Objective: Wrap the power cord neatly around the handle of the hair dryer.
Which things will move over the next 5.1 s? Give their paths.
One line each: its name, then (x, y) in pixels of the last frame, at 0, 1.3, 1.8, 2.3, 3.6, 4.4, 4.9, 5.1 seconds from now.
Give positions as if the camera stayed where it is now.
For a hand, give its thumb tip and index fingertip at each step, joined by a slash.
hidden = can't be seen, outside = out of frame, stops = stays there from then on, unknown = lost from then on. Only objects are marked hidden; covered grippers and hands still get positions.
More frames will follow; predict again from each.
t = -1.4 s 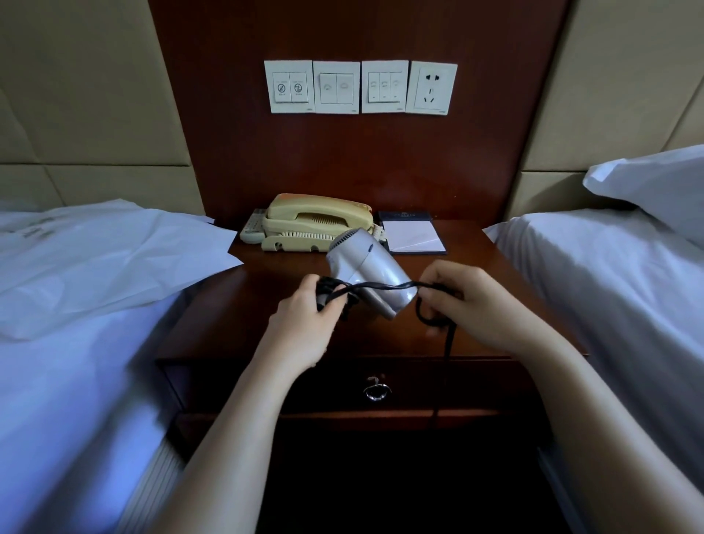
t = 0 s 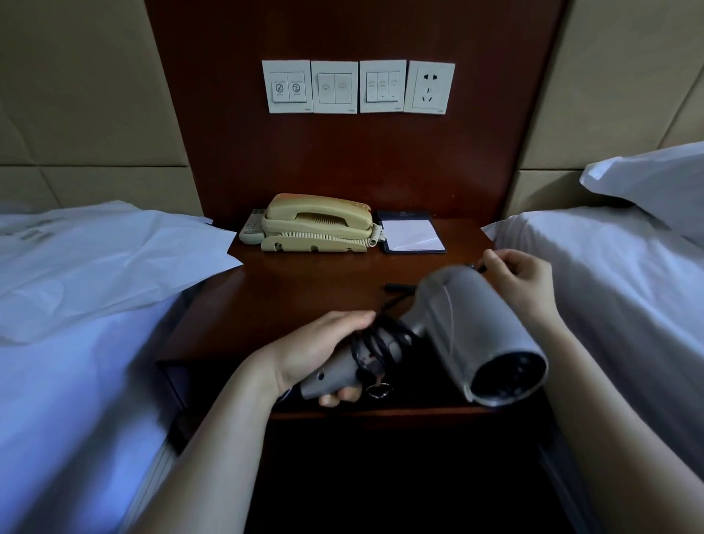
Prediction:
silver hair dryer with black cord: (429, 322) (276, 249) (262, 254) (340, 271) (412, 321) (301, 243) (339, 267) (362, 274)
left hand: (381, 315)/(395, 349) (297, 264)/(300, 289) (287, 273)/(266, 279) (349, 316)/(322, 282) (358, 314)/(386, 329) (302, 255)/(315, 280) (346, 317)/(328, 287) (389, 317)/(354, 299)
right hand: (484, 250)/(476, 268) (382, 297)/(434, 326) (403, 291)/(407, 295) (414, 237)/(415, 251) (453, 257)/(475, 292) (412, 315)/(427, 339) (386, 263)/(391, 283) (385, 253)/(387, 275)

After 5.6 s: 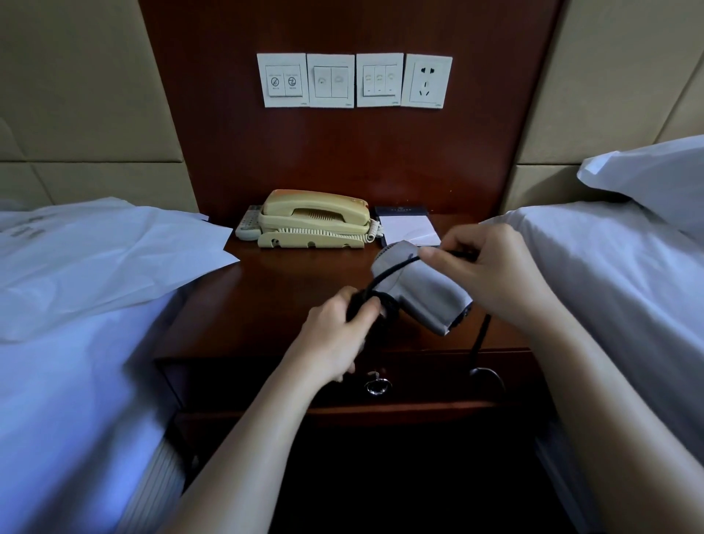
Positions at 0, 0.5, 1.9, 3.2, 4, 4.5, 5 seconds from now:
silver hair dryer with black cord: (394, 288) (417, 313) (357, 264) (392, 299) (438, 333) (339, 248) (318, 243)
left hand: (376, 295)/(376, 305) (377, 312)/(383, 338) (374, 315)/(340, 273) (386, 297)/(373, 313) (410, 314)/(400, 363) (308, 252)/(345, 299) (335, 270)/(325, 271)
right hand: (417, 245)/(445, 272) (463, 238)/(490, 269) (382, 305)/(402, 328) (452, 233)/(467, 262) (458, 241)/(467, 265) (401, 301)/(404, 334) (389, 324)/(401, 343)

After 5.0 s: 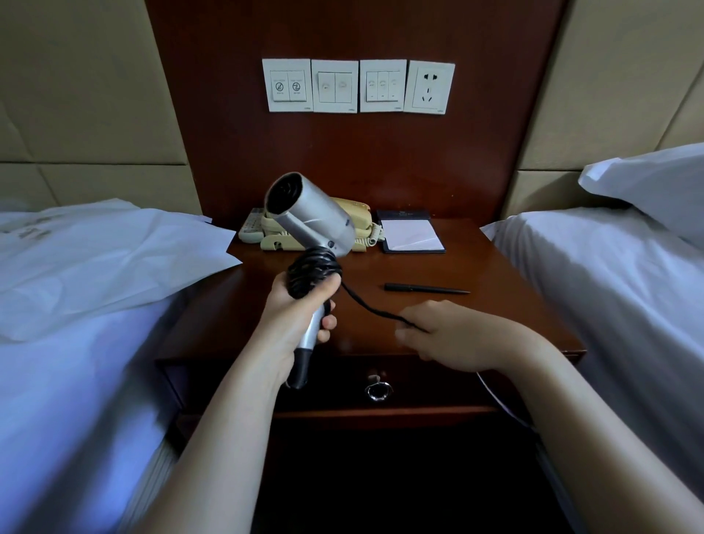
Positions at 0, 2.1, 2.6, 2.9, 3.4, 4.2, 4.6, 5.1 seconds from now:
silver hair dryer with black cord: (321, 247) (438, 303) (359, 234) (327, 245) (347, 242) (376, 242) (387, 243) (387, 245)
left hand: (338, 274)/(327, 275) (373, 303)/(391, 345) (320, 266)/(354, 284) (320, 259)/(343, 279) (319, 255)/(360, 284) (356, 265)/(380, 288) (367, 271)/(379, 282) (359, 265)/(390, 278)
right hand: (391, 328)/(402, 347) (436, 269)/(439, 291) (430, 250)/(414, 278) (358, 310)/(369, 304) (386, 264)/(382, 258) (396, 274)/(400, 304) (407, 267)/(409, 271) (393, 278)/(407, 258)

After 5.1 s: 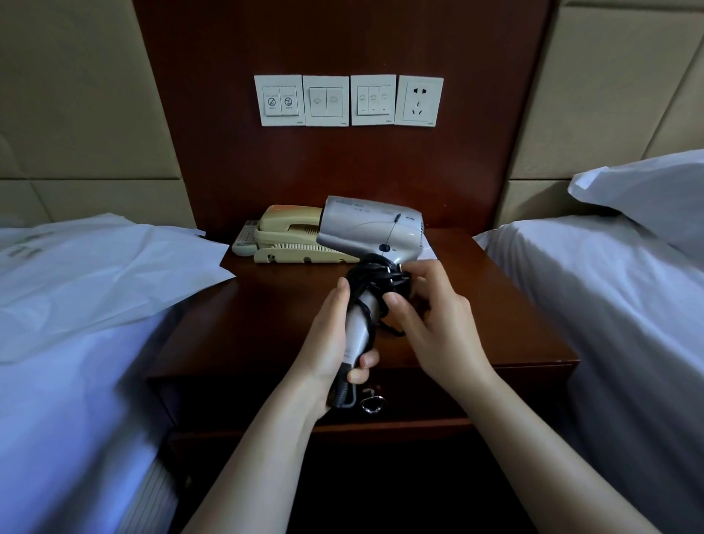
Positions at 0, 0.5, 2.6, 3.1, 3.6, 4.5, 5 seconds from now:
silver hair dryer with black cord: (377, 259) (395, 265) (401, 272) (409, 263) (396, 255) (358, 260) (392, 286)
left hand: (350, 279)/(382, 291) (373, 289)/(392, 294) (384, 310)/(392, 309) (366, 290)/(374, 316) (388, 288)/(382, 315) (327, 282)/(354, 310) (365, 334)/(382, 324)
right hand: (384, 291)/(397, 272) (396, 289)/(419, 276) (440, 265)/(435, 284) (501, 252)/(491, 275) (524, 239)/(511, 259) (474, 246)/(443, 265) (396, 307)/(395, 311)

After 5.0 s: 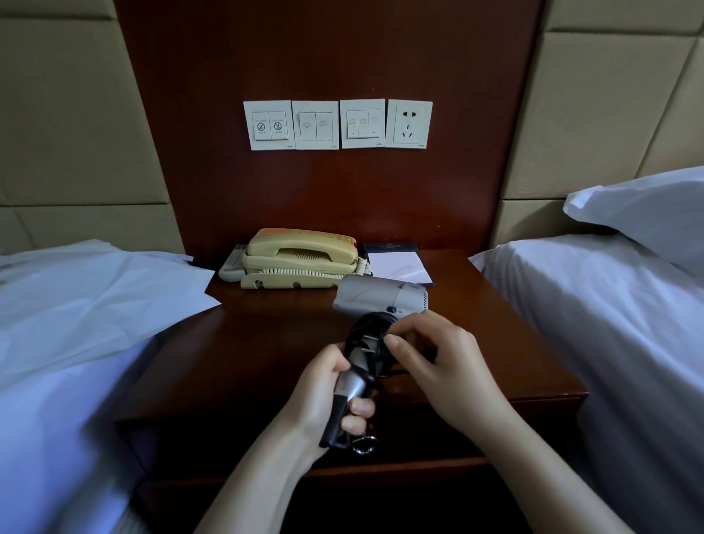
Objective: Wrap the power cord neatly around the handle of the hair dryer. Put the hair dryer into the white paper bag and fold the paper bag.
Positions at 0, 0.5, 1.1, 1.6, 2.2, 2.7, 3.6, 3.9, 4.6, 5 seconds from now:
silver hair dryer with black cord: (381, 316) (399, 316) (400, 345) (349, 346) (362, 353) (362, 350) (377, 321) (432, 329) (324, 351) (274, 327)
left hand: (353, 369)/(372, 357) (361, 350)/(374, 347) (355, 342)/(383, 376) (342, 330)/(340, 352) (354, 330)/(351, 355) (339, 335)/(350, 355) (345, 325)/(346, 319) (372, 328)/(376, 322) (236, 320)/(233, 318) (158, 309)/(106, 264)
right hand: (386, 339)/(384, 344) (392, 337)/(390, 348) (383, 347)/(383, 362) (363, 361)/(365, 350) (389, 345)/(385, 354) (377, 341)/(376, 336) (386, 318)/(366, 320) (387, 313)/(381, 315) (356, 310)/(344, 324) (347, 306)/(335, 319)

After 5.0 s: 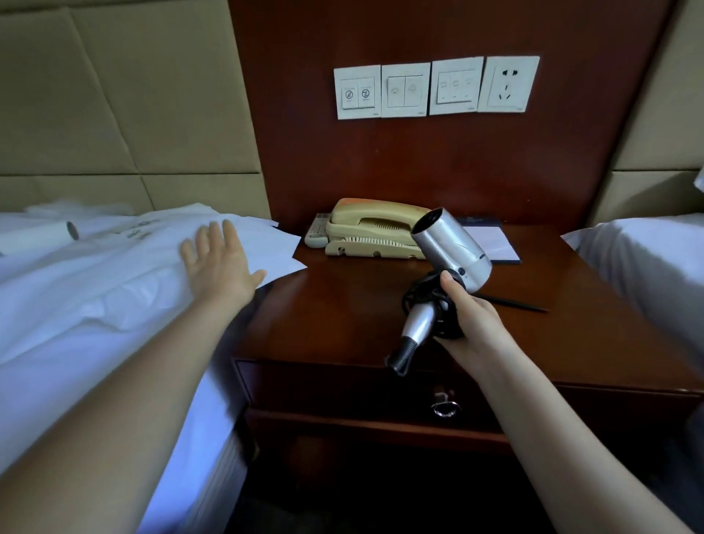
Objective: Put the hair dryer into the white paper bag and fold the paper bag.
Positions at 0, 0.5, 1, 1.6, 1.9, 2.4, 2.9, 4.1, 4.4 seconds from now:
silver hair dryer with black cord: (444, 277) (473, 263) (572, 295) (572, 300) (672, 370) stops
white paper bag: (160, 264) (159, 267) (199, 256) (330, 246) (334, 247) (322, 280) (315, 302) (329, 289) (361, 317)
left hand: (260, 268)/(221, 225) (239, 224)/(231, 233) (308, 195)/(301, 214) (343, 225)/(339, 241) (317, 258)/(314, 266) (367, 304)/(336, 272) (342, 302)/(355, 298) (308, 186)/(282, 183) (396, 183)/(353, 217)
right hand: (438, 276)/(425, 288) (455, 275)/(459, 287) (495, 297)/(515, 303) (551, 274)/(530, 294) (518, 249)/(530, 230) (429, 292)/(431, 305) (478, 241)/(455, 241) (372, 288)/(360, 289) (463, 286)/(458, 230)

